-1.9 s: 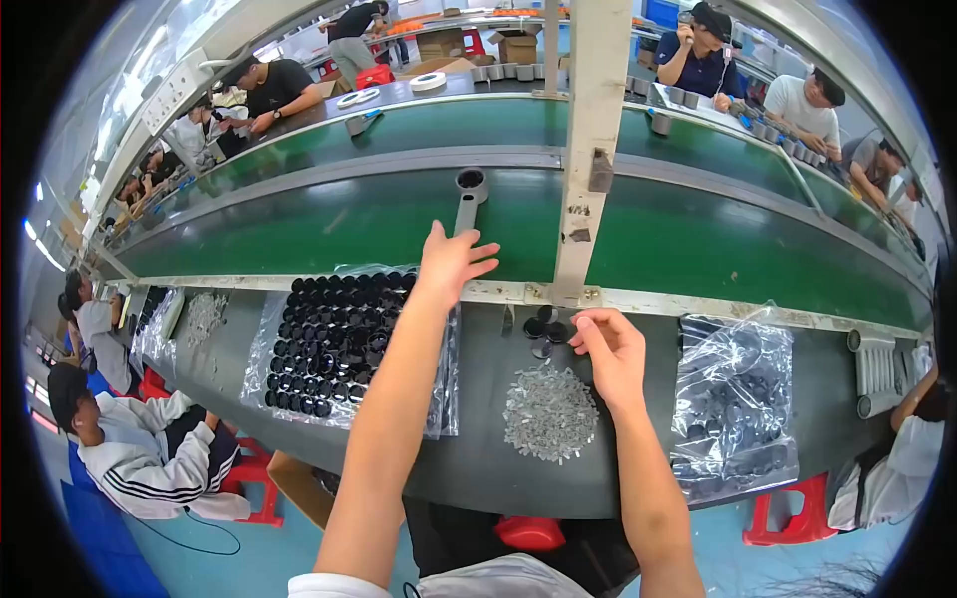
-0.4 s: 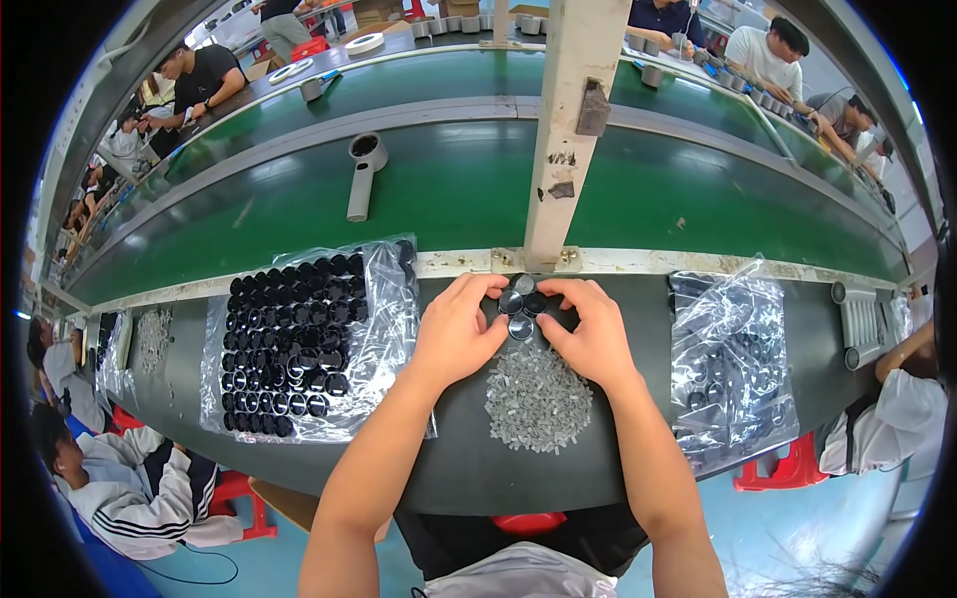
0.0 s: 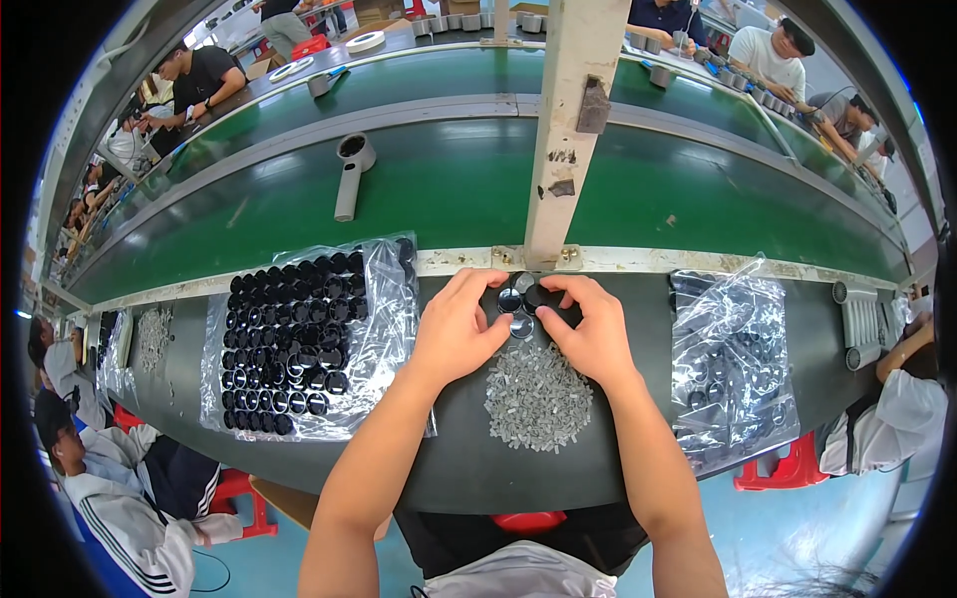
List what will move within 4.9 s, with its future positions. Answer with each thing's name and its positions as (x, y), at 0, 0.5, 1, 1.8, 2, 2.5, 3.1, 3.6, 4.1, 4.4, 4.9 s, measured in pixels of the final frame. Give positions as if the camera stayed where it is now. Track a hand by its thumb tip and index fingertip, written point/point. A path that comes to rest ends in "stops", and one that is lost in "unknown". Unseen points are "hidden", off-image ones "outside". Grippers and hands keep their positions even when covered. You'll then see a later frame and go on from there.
round black plastic cap: (535, 296) (533, 286) (541, 284) (546, 279) (546, 281) (548, 278) stops
left hand: (506, 323)/(504, 280) (520, 336)/(512, 277) (517, 331)/(511, 279) (520, 333)/(512, 282) (520, 333)/(513, 282) (517, 326)/(509, 280) (508, 308)/(507, 267) (507, 326)/(509, 273) (501, 311)/(497, 269) (495, 297)/(482, 258) (500, 300)/(484, 261)
right hand: (544, 314)/(547, 281) (539, 305)/(543, 278) (545, 299)/(550, 275) (552, 299)/(558, 271) (550, 299)/(557, 272) (551, 298)/(558, 271) (553, 294)/(559, 270) (553, 295)/(560, 271) (558, 289)/(566, 268) (562, 288)/(570, 268) (555, 293)/(565, 271)

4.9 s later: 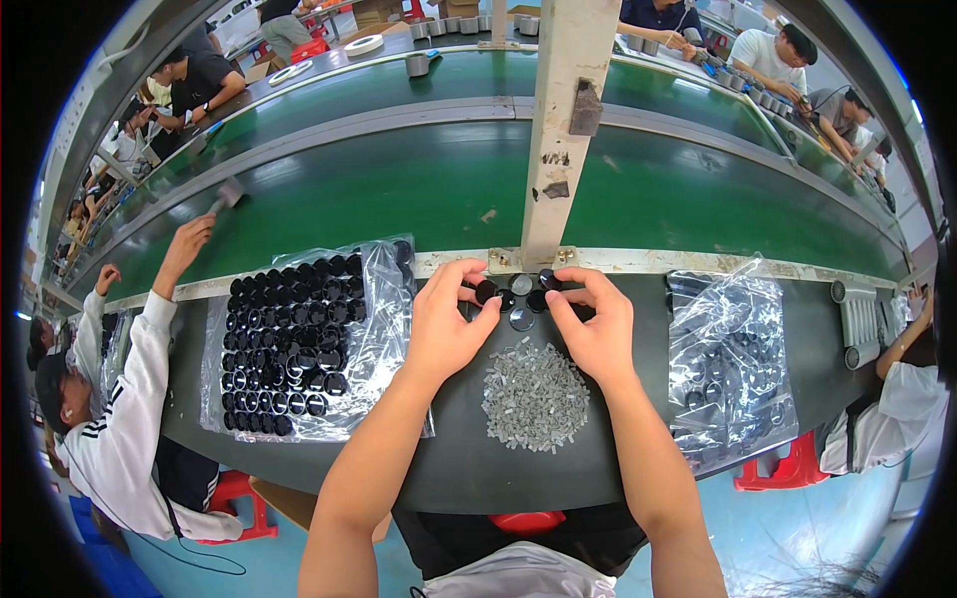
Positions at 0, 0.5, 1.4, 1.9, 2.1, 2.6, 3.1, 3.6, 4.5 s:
round black plastic cap: (550, 280) (520, 303) (556, 277) (550, 280) (550, 280) (546, 284) (525, 299) (553, 278) (548, 280)
right hand: (551, 295)/(561, 273) (529, 320)/(531, 294) (558, 289)/(567, 268) (554, 292)/(564, 270) (553, 293)/(563, 271) (549, 298)/(557, 275) (534, 313)/(539, 288) (557, 289)/(565, 271) (552, 293)/(560, 274)

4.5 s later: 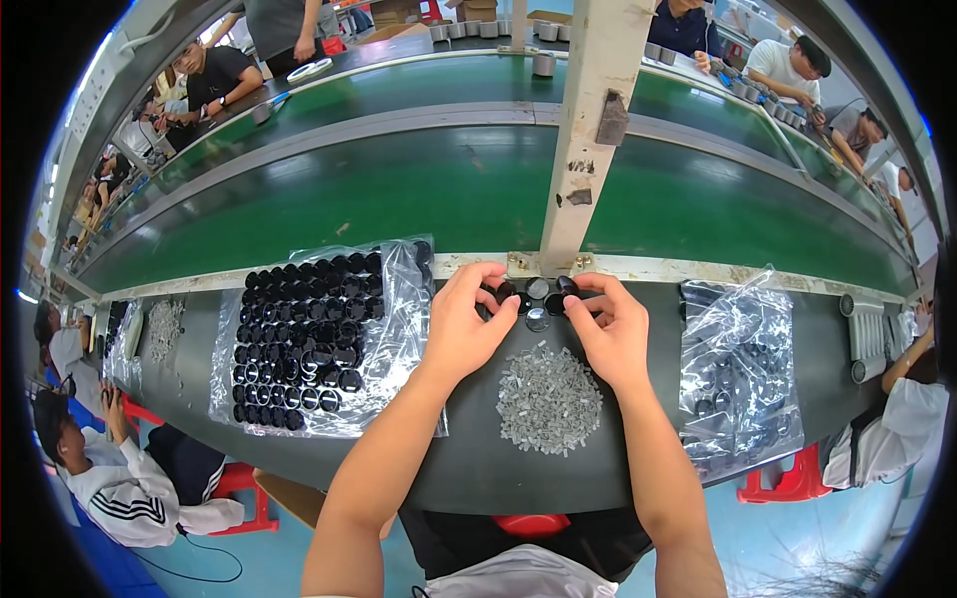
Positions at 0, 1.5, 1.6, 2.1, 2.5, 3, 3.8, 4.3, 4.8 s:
round black plastic cap: (565, 284) (548, 303) (546, 305) (548, 304) (547, 306) (548, 304) (538, 302) stops
round black plastic cap: (507, 290) (524, 307) (524, 307) (524, 303) (524, 302) (526, 302) (515, 287) (519, 290) (523, 298)
left hand: (514, 302)/(500, 270) (528, 324)/(526, 281) (525, 323)/(525, 281) (523, 320)/(523, 282) (524, 319)/(522, 281) (528, 318)/(525, 280) (520, 302)/(510, 266) (520, 303)/(510, 269) (534, 316)/(530, 282)
right hand: (570, 298)/(577, 279) (557, 317)/(559, 295) (556, 318)/(558, 298) (556, 320)/(557, 299) (555, 319)/(556, 298) (554, 319)/(554, 295) (547, 318)/(551, 277) (548, 315)/(552, 277) (558, 310)/(558, 275)

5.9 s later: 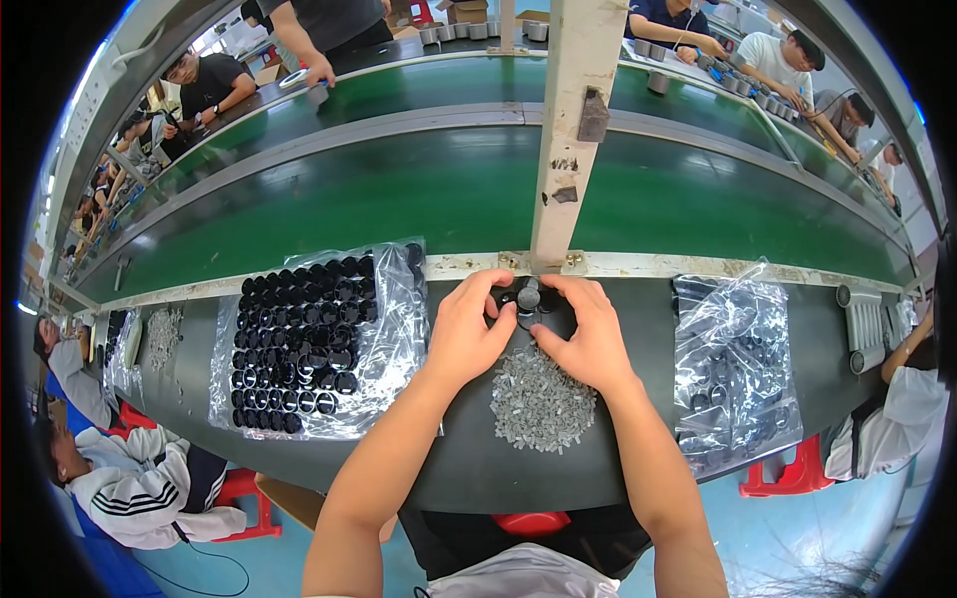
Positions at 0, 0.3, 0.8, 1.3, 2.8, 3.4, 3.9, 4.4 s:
right hand: (539, 330)/(547, 278) (547, 326)/(550, 277) (546, 327)/(549, 278) (545, 326)/(549, 279) (554, 318)/(550, 280) stops

